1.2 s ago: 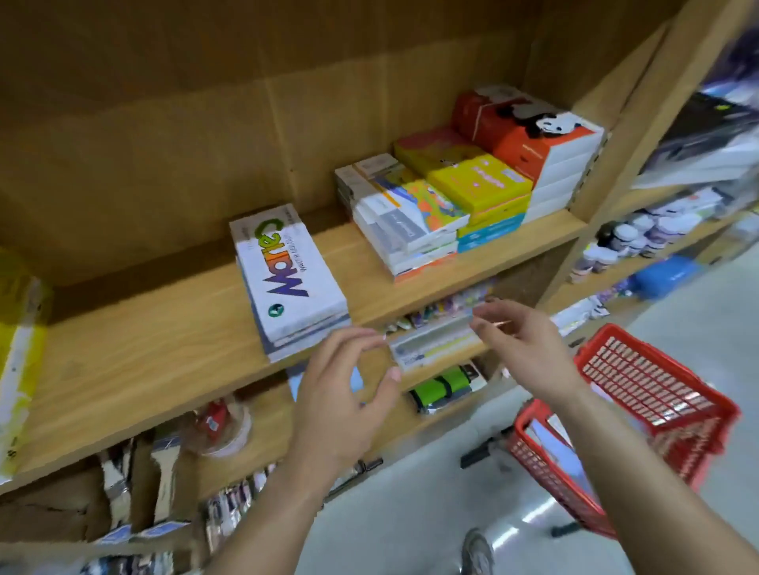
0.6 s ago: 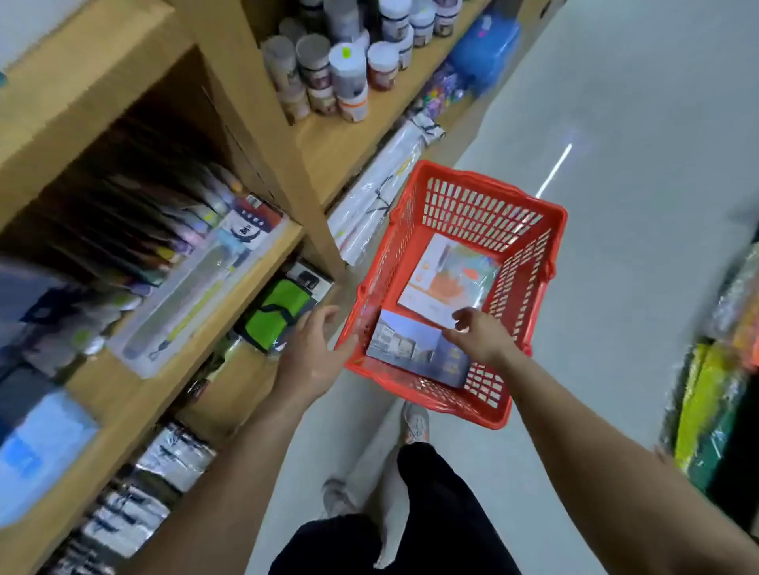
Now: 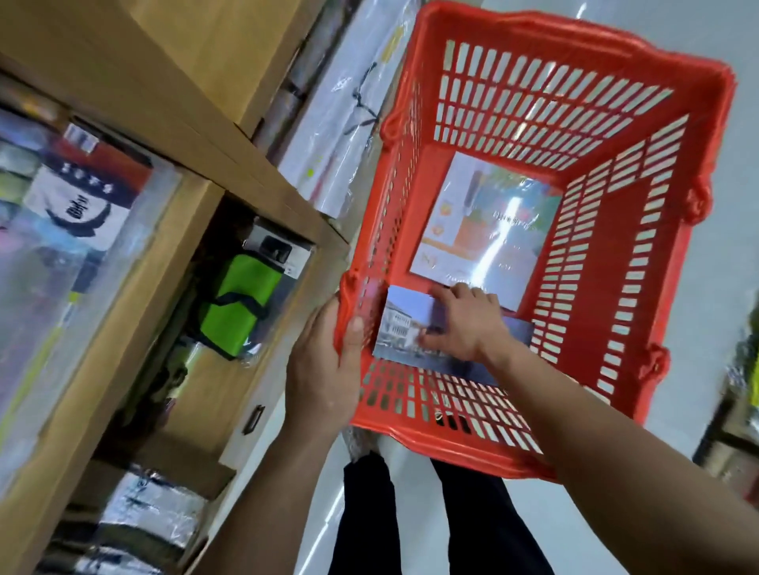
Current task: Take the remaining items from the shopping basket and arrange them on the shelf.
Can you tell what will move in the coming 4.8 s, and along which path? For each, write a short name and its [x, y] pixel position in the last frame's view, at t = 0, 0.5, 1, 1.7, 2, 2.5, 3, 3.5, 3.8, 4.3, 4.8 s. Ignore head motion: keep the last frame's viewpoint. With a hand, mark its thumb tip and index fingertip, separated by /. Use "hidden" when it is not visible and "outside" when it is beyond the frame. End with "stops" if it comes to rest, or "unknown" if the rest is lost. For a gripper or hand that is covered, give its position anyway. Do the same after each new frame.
long blue box with building picture: [448, 336] [463, 336] outside [696, 366] [719, 368] hidden hidden hidden hidden hidden hidden
white box with orange and green artwork: [486, 230] [486, 230] [486, 230] [494, 237] [529, 222] hidden hidden hidden hidden hidden hidden
left hand: [352, 316]/[346, 290] [356, 309]/[352, 286] [462, 242]/[448, 215] [462, 256]/[435, 240] [488, 239]/[477, 224] unknown
right hand: [418, 335]/[433, 292] [435, 339]/[454, 309] outside [701, 336]/[690, 328] [718, 332]/[705, 338] unknown

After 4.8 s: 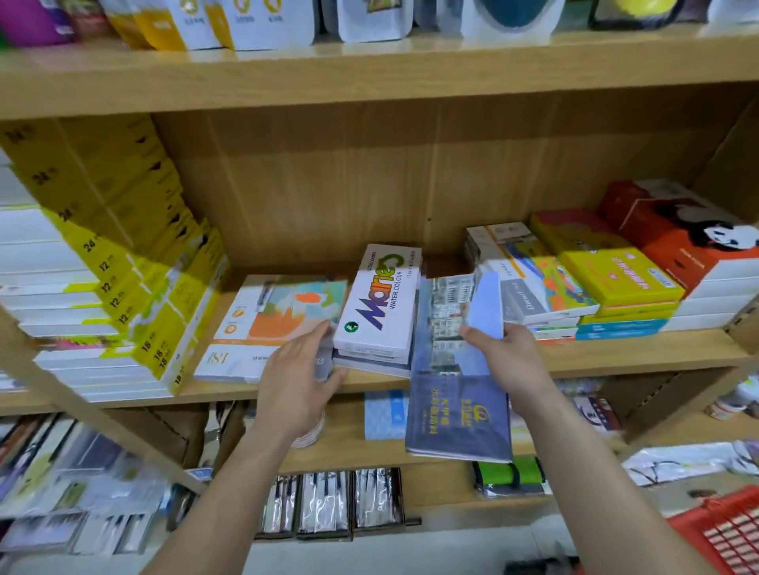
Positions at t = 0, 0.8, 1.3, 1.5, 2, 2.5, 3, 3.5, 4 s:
long blue box with building picture: [460, 362] [434, 324] [438, 293] [435, 293] [441, 296] [441, 296] [441, 296] hidden hidden
Marie's watercolour box stack: [379, 303] [379, 303] [379, 303] [379, 303] [379, 303] [383, 326] [374, 356] [440, 277] [461, 277]
left hand: [349, 364]/[326, 317] [347, 369]/[320, 323] [345, 362]/[320, 320] [346, 360]/[325, 316] [335, 383]/[326, 338] [339, 429]/[349, 384] [326, 406]/[328, 369] [424, 343]/[401, 297] [459, 333]/[432, 294]
right hand: [460, 325]/[465, 342] [414, 369]/[438, 330] [422, 350]/[434, 305] [428, 345]/[445, 322] [387, 382]/[403, 353] [420, 367]/[420, 371] [386, 392]/[390, 387] [463, 296]/[464, 306] [495, 328]/[506, 294]

